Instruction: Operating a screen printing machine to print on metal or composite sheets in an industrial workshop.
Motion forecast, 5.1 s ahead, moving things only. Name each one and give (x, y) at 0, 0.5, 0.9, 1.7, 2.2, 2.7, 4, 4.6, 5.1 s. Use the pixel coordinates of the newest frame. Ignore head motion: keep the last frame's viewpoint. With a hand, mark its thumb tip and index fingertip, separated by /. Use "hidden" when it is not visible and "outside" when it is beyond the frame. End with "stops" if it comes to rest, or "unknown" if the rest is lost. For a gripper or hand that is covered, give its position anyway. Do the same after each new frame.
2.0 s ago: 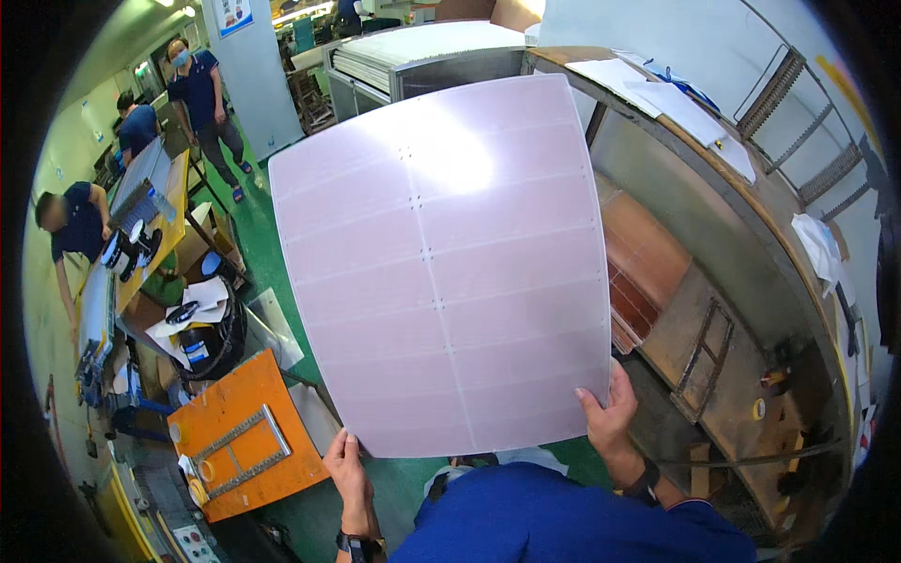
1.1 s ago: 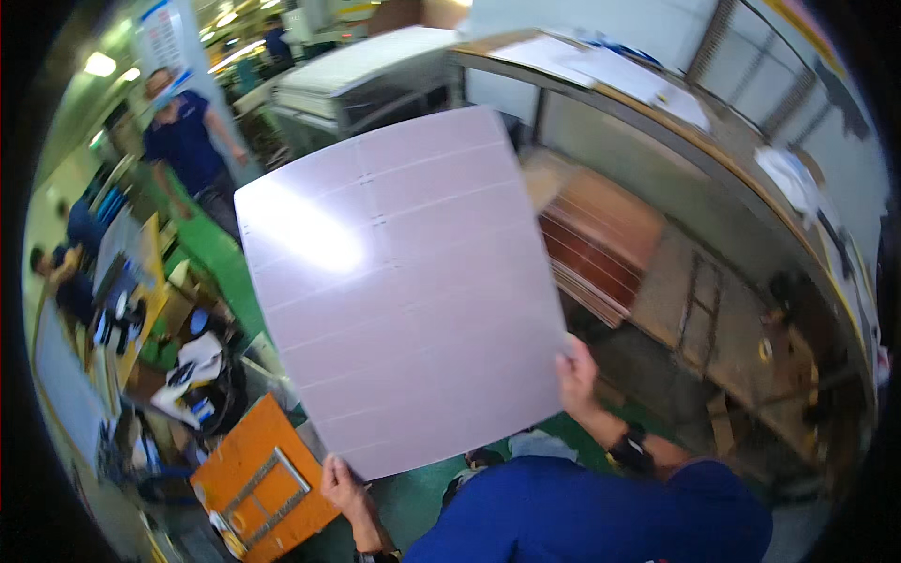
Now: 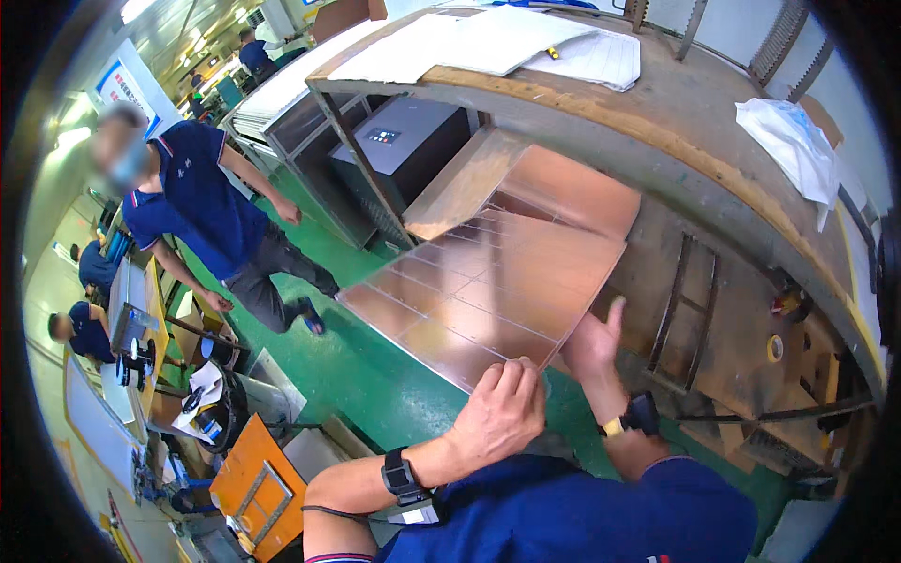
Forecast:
stack of copper panels with pink backs: (486, 296) (533, 249) (539, 248) (521, 282) (556, 297) (519, 279) (524, 291) (527, 293) (445, 370)
left hand: (526, 406)/(528, 369) (451, 307)/(434, 284) (447, 253)/(437, 248) (458, 246)/(447, 260) (479, 283)/(470, 302) (427, 312)/(450, 318) (425, 310)/(444, 323) (428, 326)/(442, 338) (384, 452)/(398, 447)
right hand: (606, 294)/(573, 283) (620, 264)/(608, 265) (600, 296)/(604, 304) (574, 309)/(579, 312) (625, 326)/(619, 331) (545, 361)/(539, 362) (619, 262)/(620, 270) (615, 244)/(618, 254) (497, 267)/(502, 266)

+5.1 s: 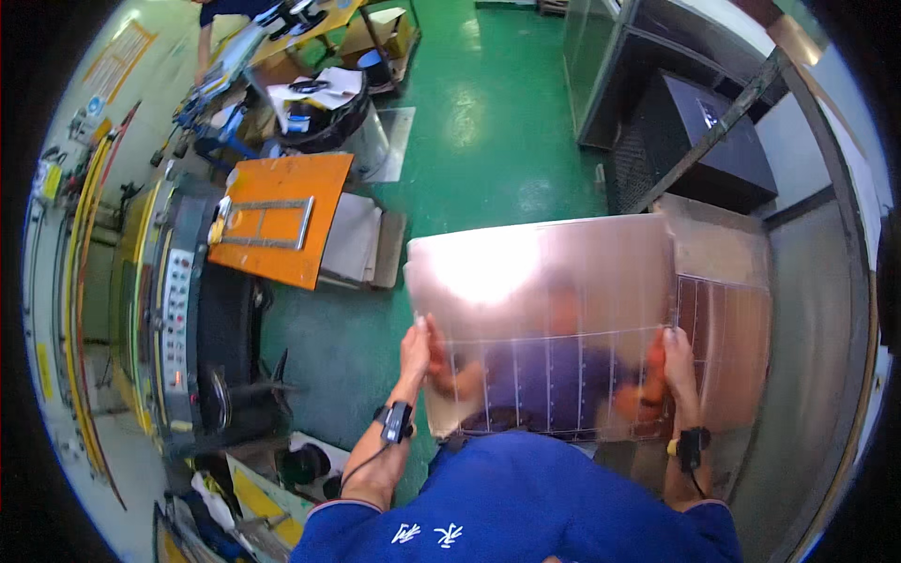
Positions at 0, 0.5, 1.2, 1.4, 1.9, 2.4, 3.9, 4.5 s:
stack of copper panels with pink backs: (545, 335) (539, 349) (647, 361) (646, 357) (642, 358) (634, 350) hidden hidden
left hand: (418, 322)/(430, 328) (427, 292)/(434, 300) (597, 280)/(580, 282) (590, 291)/(574, 288) (578, 302)/(570, 294) (570, 305)/(565, 295) (342, 271)/(334, 261) (341, 270)/(337, 265)
right hand: (664, 330)/(661, 328) (632, 394)/(628, 396) (691, 425)/(688, 429) (688, 419)/(687, 424) (684, 416)/(681, 419) (680, 410)/(678, 411) (443, 322)/(444, 310) (456, 320)/(458, 310)

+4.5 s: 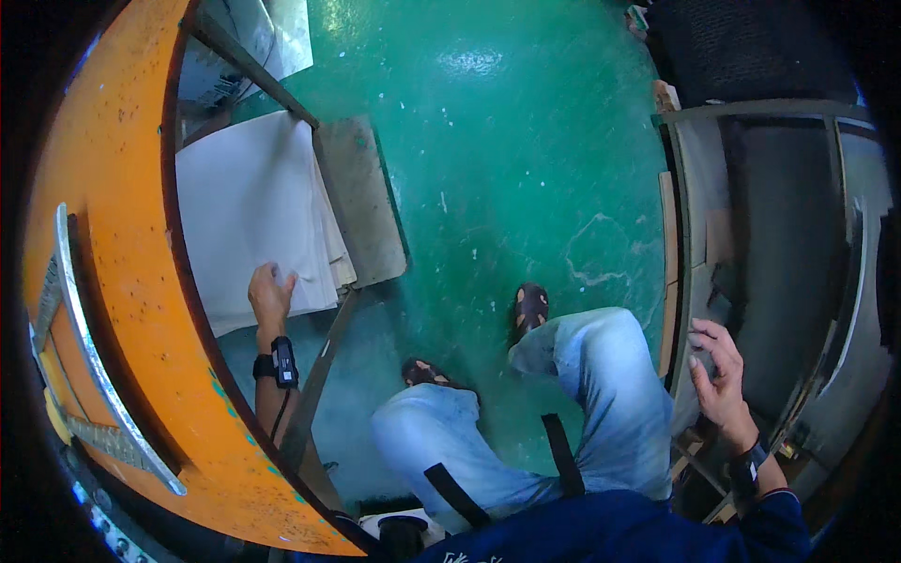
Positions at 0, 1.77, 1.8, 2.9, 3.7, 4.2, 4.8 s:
large white paper sheet: (253, 222) hidden hidden hidden (120, 303) (91, 319) (79, 342)
left hand: (289, 275)/(274, 268) outside outside unknown

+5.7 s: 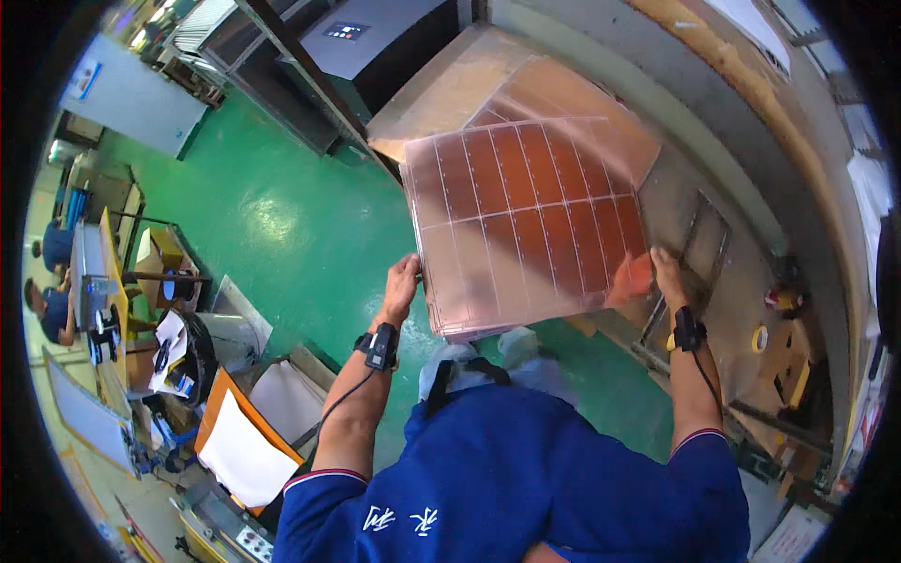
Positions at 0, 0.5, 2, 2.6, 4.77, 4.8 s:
stack of copper panels with pink backs: (525, 218) (521, 221) (508, 255) (352, 448) (230, 497) (231, 497)
left hand: (416, 256)/(427, 258) (416, 259)/(419, 264) (376, 287)/(388, 292) (335, 496)/(347, 488) (227, 517)/(233, 514) (227, 515)/(232, 513)
right hand: (654, 250)/(659, 246) (633, 266)/(637, 281) (637, 222)/(632, 221) (390, 341)/(403, 352) (260, 459)/(249, 445) (261, 459)/(251, 446)

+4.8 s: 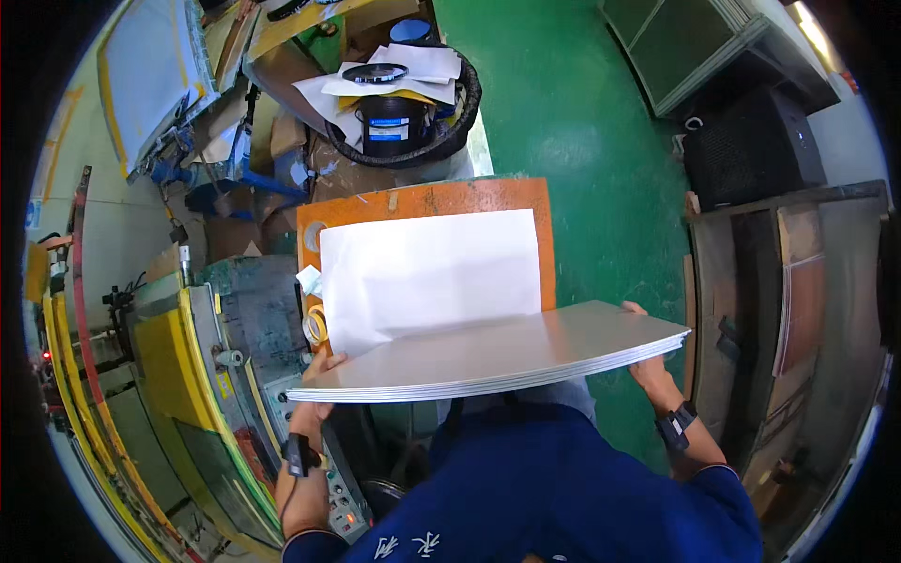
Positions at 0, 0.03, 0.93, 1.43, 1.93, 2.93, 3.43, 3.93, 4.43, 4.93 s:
stack of copper panels with pink backs: (493, 352) (495, 353) (503, 401) (525, 425) (484, 318) (472, 248) stops
left hand: (335, 354)/(349, 354) (337, 351)/(352, 353) (366, 385)/(378, 394) (381, 420)/(395, 416) (375, 326)/(381, 323) (478, 355)/(478, 343) (593, 338)/(591, 331) (718, 292)/(713, 287) (770, 268)/(766, 259) (774, 265)/(767, 262)
right hand: (621, 332)/(624, 308) (621, 333)/(624, 310) (622, 347)/(623, 360) (645, 365)/(635, 372) (593, 312)/(586, 306) (613, 369)/(618, 360) (688, 415)/(686, 409) (758, 404)/(754, 400) (769, 376)/(764, 375) (766, 377)/(763, 379)

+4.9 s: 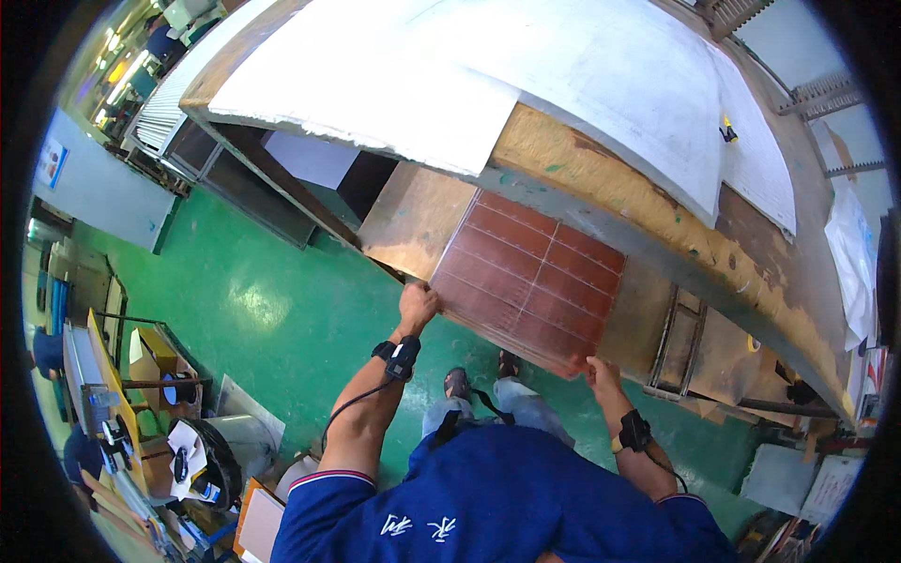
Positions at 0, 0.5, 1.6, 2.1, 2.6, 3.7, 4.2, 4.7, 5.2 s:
stack of copper panels with pink backs: (535, 274) (531, 276) (489, 282) (489, 292) (496, 296) outside outside outside outside
left hand: (434, 290)/(430, 291) (420, 273)/(414, 282) (403, 327)/(421, 337) (400, 346)/(418, 351) (393, 355)/(410, 351) outside outside outside outside
right hand: (589, 358)/(587, 364) (586, 369)/(579, 377) (584, 226)/(584, 228) (575, 223)/(576, 221) (587, 213)/(582, 216) (372, 501)/(379, 498) (299, 519)/(305, 517) (264, 537)/(265, 534) (302, 551)/(298, 546)

